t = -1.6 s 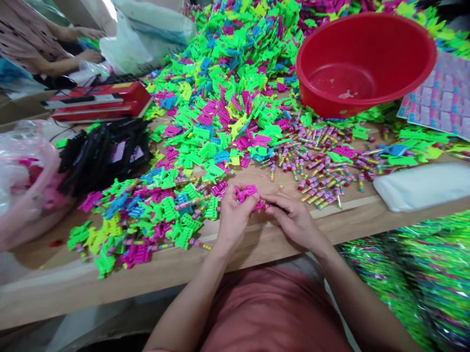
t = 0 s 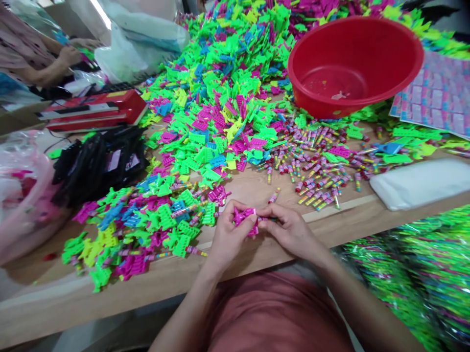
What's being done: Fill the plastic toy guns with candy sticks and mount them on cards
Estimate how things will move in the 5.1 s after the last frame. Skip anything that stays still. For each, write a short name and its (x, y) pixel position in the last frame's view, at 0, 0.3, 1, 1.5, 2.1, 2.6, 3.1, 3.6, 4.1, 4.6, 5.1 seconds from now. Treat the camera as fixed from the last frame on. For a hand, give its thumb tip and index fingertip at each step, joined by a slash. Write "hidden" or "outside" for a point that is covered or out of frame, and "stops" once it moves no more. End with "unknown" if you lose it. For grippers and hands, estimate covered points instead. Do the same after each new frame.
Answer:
pink plastic toy gun: (246, 219) (221, 214) (164, 204) stops
green plastic toy gun: hidden hidden hidden hidden (252, 194) (253, 197) (247, 197) (247, 199) (249, 203) (249, 206) (253, 215)
candy stick with red tip: hidden (272, 201) (269, 207) (273, 201) (273, 193) (271, 202) (266, 207) (264, 209) (265, 211) (266, 216) (268, 217)
left hand: (259, 214)/(251, 214) (172, 188)/(156, 169) (232, 165)/(231, 163) (238, 159)/(241, 163) (266, 202)/(255, 192) (265, 203)/(256, 190) (258, 200)/(241, 184) (258, 198)/(246, 191) (261, 199)/(246, 196) (260, 203)/(248, 200) (265, 216)/(251, 210)
right hand: (259, 222)/(252, 217) (279, 201)/(269, 199) (272, 206)/(265, 205) (274, 205)/(270, 202) (272, 198)/(269, 187) (270, 206)/(263, 201) (267, 211)/(256, 201) (267, 212)/(256, 204) (268, 213)/(256, 208) (267, 218)/(253, 204) (265, 220)/(256, 219)

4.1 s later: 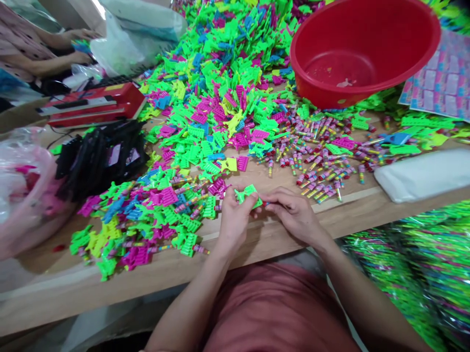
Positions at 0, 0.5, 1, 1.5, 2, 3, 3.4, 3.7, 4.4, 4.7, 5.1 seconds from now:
green plastic toy gun: (248, 196) (248, 199) (252, 207) hidden hidden hidden hidden hidden hidden hidden hidden
pink plastic toy gun: (242, 163) (242, 163) (242, 163) (242, 163) (242, 163) (257, 182) (258, 193) (260, 189) (256, 196) (249, 194) (245, 194)
candy stick with red tip: hidden hidden hidden hidden (290, 186) (277, 183) (273, 189) (276, 184) (268, 194) (265, 196) (262, 201)
left hand: (260, 192)/(245, 189) (259, 195)/(247, 193) (264, 208)/(250, 203) unknown
right hand: (267, 206)/(255, 201) (267, 210)/(251, 196) (264, 212)/(255, 211) (299, 181)/(291, 182) (291, 185)/(285, 188) (278, 186)/(273, 181) (273, 194)/(267, 185) (274, 189)/(272, 179) (273, 197)/(258, 187) (268, 202)/(255, 189) (264, 205)/(253, 197)

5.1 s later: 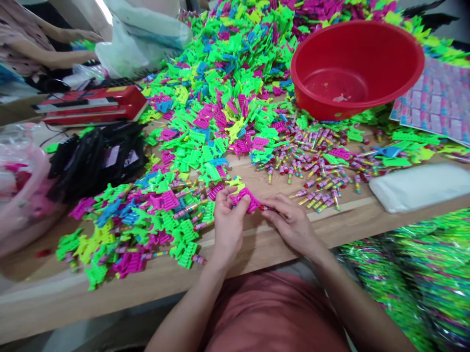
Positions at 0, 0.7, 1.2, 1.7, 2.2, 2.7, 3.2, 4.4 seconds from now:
pink plastic toy gun: (246, 200) (243, 206) (246, 212) (250, 215) (221, 209) (192, 205) stops
yellow plastic toy gun: (236, 184) (236, 184) (236, 184) (236, 184) (236, 184) (237, 184) (238, 187) (250, 201)
candy stick with red tip: (263, 208) (259, 213) (264, 215) (265, 217) (247, 205) hidden hidden hidden
candy stick with red tip: hidden hidden hidden hidden hidden hidden (273, 197) (268, 213)
left hand: (251, 194)/(238, 190) (255, 201)/(244, 199) (256, 204)/(247, 202) (258, 205)/(250, 205) (229, 199)/(221, 195) (241, 186)/(236, 179) (247, 195)/(237, 175) (263, 205)/(251, 198)
right hand: (265, 212)/(254, 203) (262, 217)/(250, 207) (265, 218)/(251, 208) (269, 219)/(250, 206) (273, 212)/(263, 198) (286, 198)/(290, 201) (277, 202)/(270, 195) (271, 213)/(260, 210)

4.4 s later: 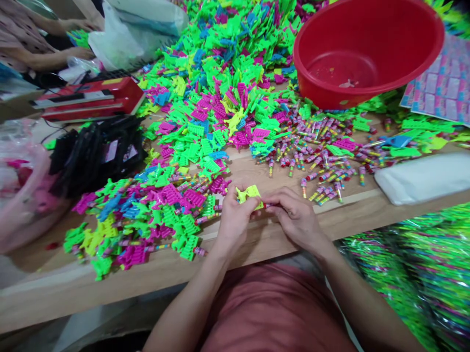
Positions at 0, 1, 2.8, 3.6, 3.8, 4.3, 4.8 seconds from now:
yellow plastic toy gun: (250, 195) (254, 205) hidden hidden hidden hidden hidden
green plastic toy gun: hidden hidden hidden (262, 183) (262, 183) (254, 161) (262, 168)
left hand: (263, 199)/(250, 192) (259, 195)/(255, 198) (177, 144)/(156, 127) (244, 166)/(249, 150) (248, 172)/(256, 166) (257, 168)/(257, 170) (277, 172)/(266, 161)
right hand: (271, 207)/(259, 203) (272, 210)/(256, 194) (303, 183)/(300, 185) (289, 185)/(280, 176) (291, 185)/(281, 178) (286, 188)/(278, 182) (281, 189)/(276, 179)

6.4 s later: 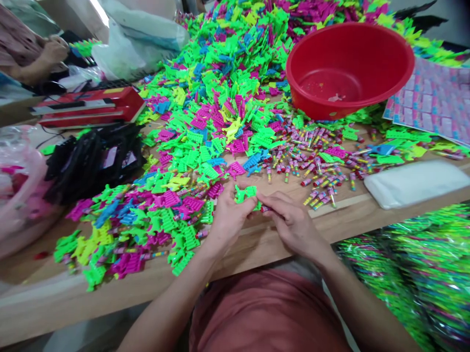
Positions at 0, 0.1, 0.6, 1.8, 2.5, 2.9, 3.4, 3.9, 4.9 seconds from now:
green plastic toy gun: (248, 197) (246, 197) (249, 204) (246, 209) hidden hidden hidden hidden hidden
left hand: (260, 198)/(251, 188) (259, 199)/(249, 190) (262, 206)/(251, 196) (259, 213)/(251, 202) (213, 286)/(207, 241) (198, 239)/(199, 219) (179, 235)/(178, 215) (252, 204)/(260, 183) (269, 186)/(266, 167)
right hand: (270, 211)/(251, 196) (269, 211)/(250, 198) (268, 214)/(254, 193) (263, 215)/(250, 200) (265, 217)/(256, 207) (233, 225)/(219, 219) (238, 195)/(228, 190) (271, 108)/(269, 107) (279, 131)/(278, 132)

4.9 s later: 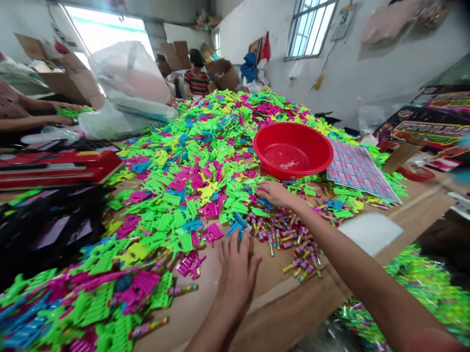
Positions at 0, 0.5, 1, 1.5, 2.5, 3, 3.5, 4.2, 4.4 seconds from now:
blue plastic toy gun: (237, 226) (237, 226) (237, 226) (237, 226) (241, 229) (240, 230) (233, 235) (247, 264) (248, 272)
candy stick with red tip: hidden hidden hidden hidden (309, 228) (298, 244) (274, 267) (262, 259) (263, 270)
left hand: (253, 252)/(249, 231) (246, 253)/(242, 229) (247, 256)/(246, 230) (251, 254)/(249, 230) (245, 238)/(236, 218) (246, 231)/(244, 230) (231, 240)/(229, 232) (240, 262)/(245, 257) (241, 274)/(242, 268)
right hand: (257, 193)/(256, 192) (244, 173)/(246, 169) (243, 180)/(246, 176) (257, 187)/(255, 185) (311, 239)/(300, 201) (303, 249)/(283, 228) (275, 274)/(265, 262) (261, 266)/(255, 252) (258, 274)/(255, 269)

